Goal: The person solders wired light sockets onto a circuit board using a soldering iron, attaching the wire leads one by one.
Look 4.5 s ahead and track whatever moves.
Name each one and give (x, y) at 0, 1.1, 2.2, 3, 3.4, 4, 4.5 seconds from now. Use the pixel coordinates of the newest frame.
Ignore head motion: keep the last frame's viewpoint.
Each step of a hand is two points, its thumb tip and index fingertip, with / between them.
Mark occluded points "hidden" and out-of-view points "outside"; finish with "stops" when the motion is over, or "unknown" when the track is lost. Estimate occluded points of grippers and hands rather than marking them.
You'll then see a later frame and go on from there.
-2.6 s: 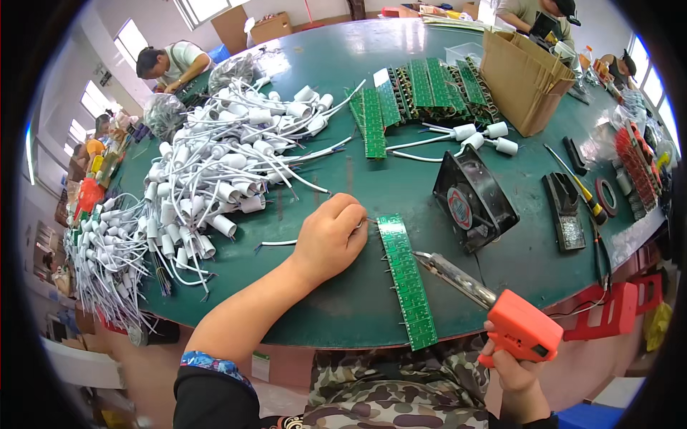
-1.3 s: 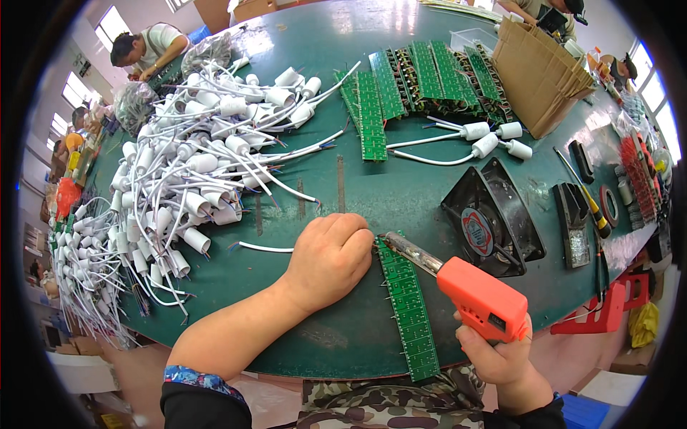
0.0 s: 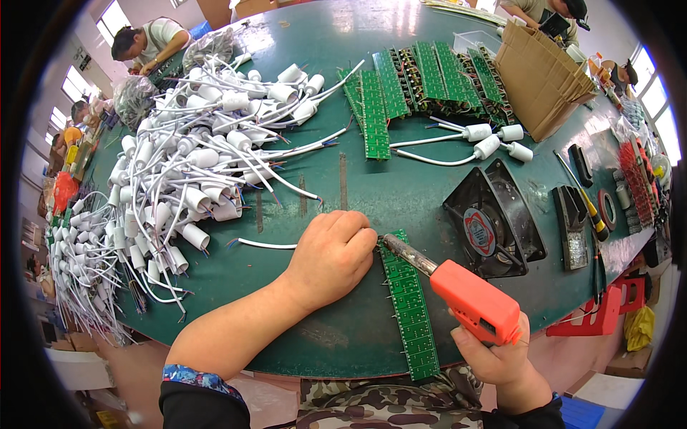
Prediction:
orange soldering gun: (467, 296) (492, 300) (470, 296) (492, 302) (500, 308) (520, 310) (519, 322)
right hand: (449, 335)/(466, 295) (474, 339)/(486, 298) (461, 330)/(467, 300) (470, 339)/(483, 305) (478, 348)/(492, 318) (503, 347)/(513, 310) (500, 356)/(513, 322)

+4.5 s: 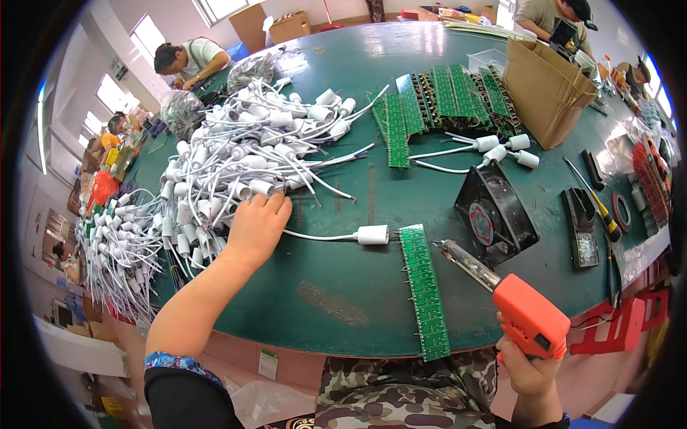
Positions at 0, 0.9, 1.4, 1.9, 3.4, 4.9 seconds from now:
orange soldering gun: (524, 311) (515, 312) (495, 303) (482, 291) (488, 293) (476, 293)
white wired light socket: (263, 208) (381, 245) stops
left hand: (275, 220)/(285, 202) (378, 256)/(393, 238) (388, 251)/(394, 242) stops
right hand: (507, 345)/(518, 309) (494, 348)/(505, 315) (475, 339)/(491, 304) (473, 323)/(479, 294) (478, 324)/(483, 295) (462, 329)/(478, 289)

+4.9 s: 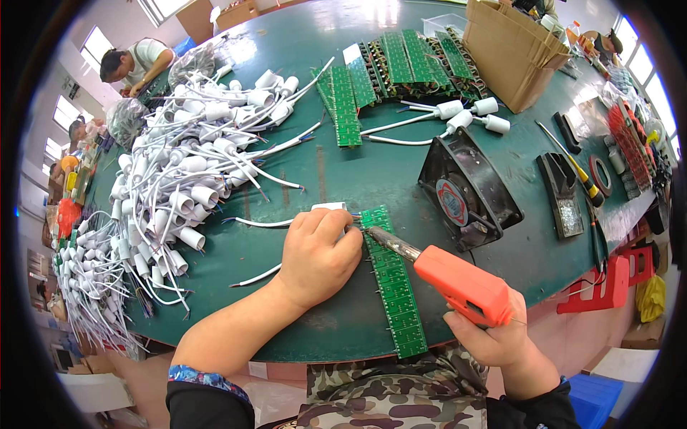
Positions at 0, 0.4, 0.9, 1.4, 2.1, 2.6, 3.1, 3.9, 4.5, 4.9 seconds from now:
orange soldering gun: (454, 281) (452, 283) (472, 290) (484, 297) (527, 302) (541, 293) (534, 298) (504, 310) (487, 296) (481, 292)
white wired light socket: (328, 207) (328, 207) (328, 207) (328, 207) (349, 199) (365, 200) stops
white wired light socket: (339, 234) (339, 234) (339, 235) (339, 234) (338, 221) (338, 210) stops
white wired light socket: hidden hidden hidden hidden hidden hidden (179, 201) (340, 248) (351, 239) (351, 240)
left hand: (351, 241)/(352, 237) (350, 241)/(352, 238) (351, 241)/(352, 237) (350, 241)/(351, 234) (349, 241)/(361, 221) (263, 212)/(273, 198) (183, 213)/(188, 194) (350, 261)/(354, 254) (358, 246)/(363, 241) (357, 251)/(364, 244)
right hand: (444, 322)/(456, 277) (443, 322)/(455, 275) (455, 330)/(470, 286) (463, 339)/(484, 294) (508, 335)/(515, 304) (516, 326)/(528, 292) (510, 335)/(521, 301) (480, 347)/(492, 322) (465, 335)/(482, 297) (461, 330)/(474, 294)

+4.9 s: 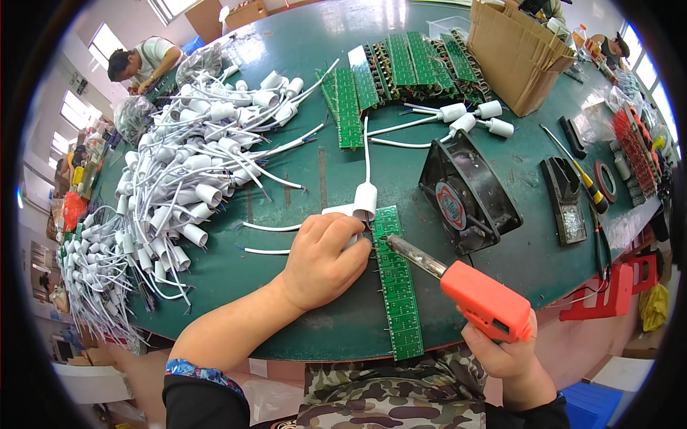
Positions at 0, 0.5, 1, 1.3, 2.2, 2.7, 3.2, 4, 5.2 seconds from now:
orange soldering gun: (479, 297) (472, 295) (472, 294) (471, 296) (489, 297) (484, 297) (496, 305) (498, 312) (486, 307)
right hand: (458, 335)/(472, 299) (456, 335)/(467, 303) (455, 334)/(464, 303) (454, 336)/(466, 301) (463, 336)/(477, 306) (463, 337)/(477, 303) (469, 344)/(484, 314) (471, 351)/(490, 311) (463, 348)/(480, 308)

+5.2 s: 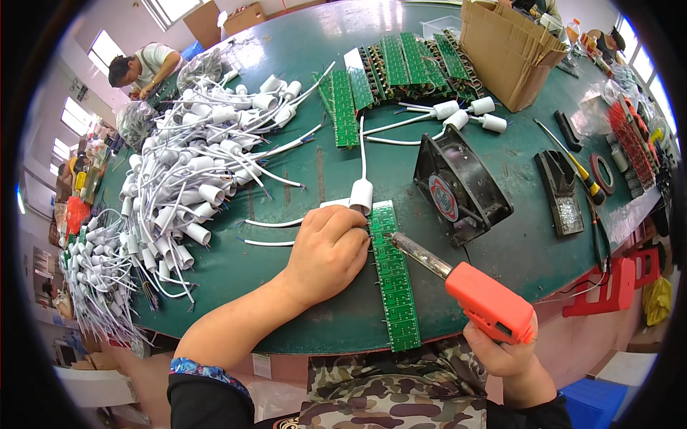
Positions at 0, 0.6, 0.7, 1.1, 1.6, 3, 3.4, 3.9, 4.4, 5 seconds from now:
orange soldering gun: (482, 298) (466, 293) (463, 293) (463, 293) (463, 294) (502, 306) (524, 294) (517, 295) (517, 304) (503, 312)
white wired light socket: (198, 233) (198, 233) (198, 233) (198, 233) (198, 233) (198, 233) (198, 233) (198, 231) (312, 268) (341, 258)
left hand: (361, 244)/(362, 238) (359, 246)/(365, 239) (359, 246)/(365, 239) (360, 247)/(365, 240) (360, 247)/(365, 241) (347, 252)/(356, 221) (351, 252)/(355, 225) (204, 246)/(210, 230) (308, 277)/(315, 256) (351, 267)/(355, 256)
right hand: (461, 339)/(477, 298) (450, 331)/(464, 291) (448, 330)/(462, 291) (448, 330)/(462, 290) (448, 330)/(462, 290) (473, 342)/(496, 299) (507, 329)/(514, 296) (496, 324)/(504, 291) (496, 338)/(510, 302) (476, 345)/(484, 325)

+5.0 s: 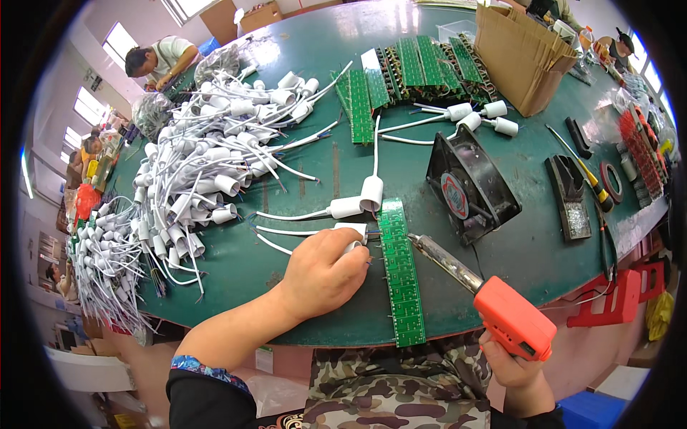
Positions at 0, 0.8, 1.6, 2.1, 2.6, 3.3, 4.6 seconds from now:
orange soldering gun: (508, 312) (501, 311) (478, 305) (474, 305) (474, 307) (488, 307) (477, 306)
right hand: (480, 344)/(488, 325) (475, 343)/(490, 308) (456, 340)/(473, 303) (454, 340)/(469, 304) (455, 338)/(471, 301) (464, 340)/(481, 305) (455, 341)/(473, 303)

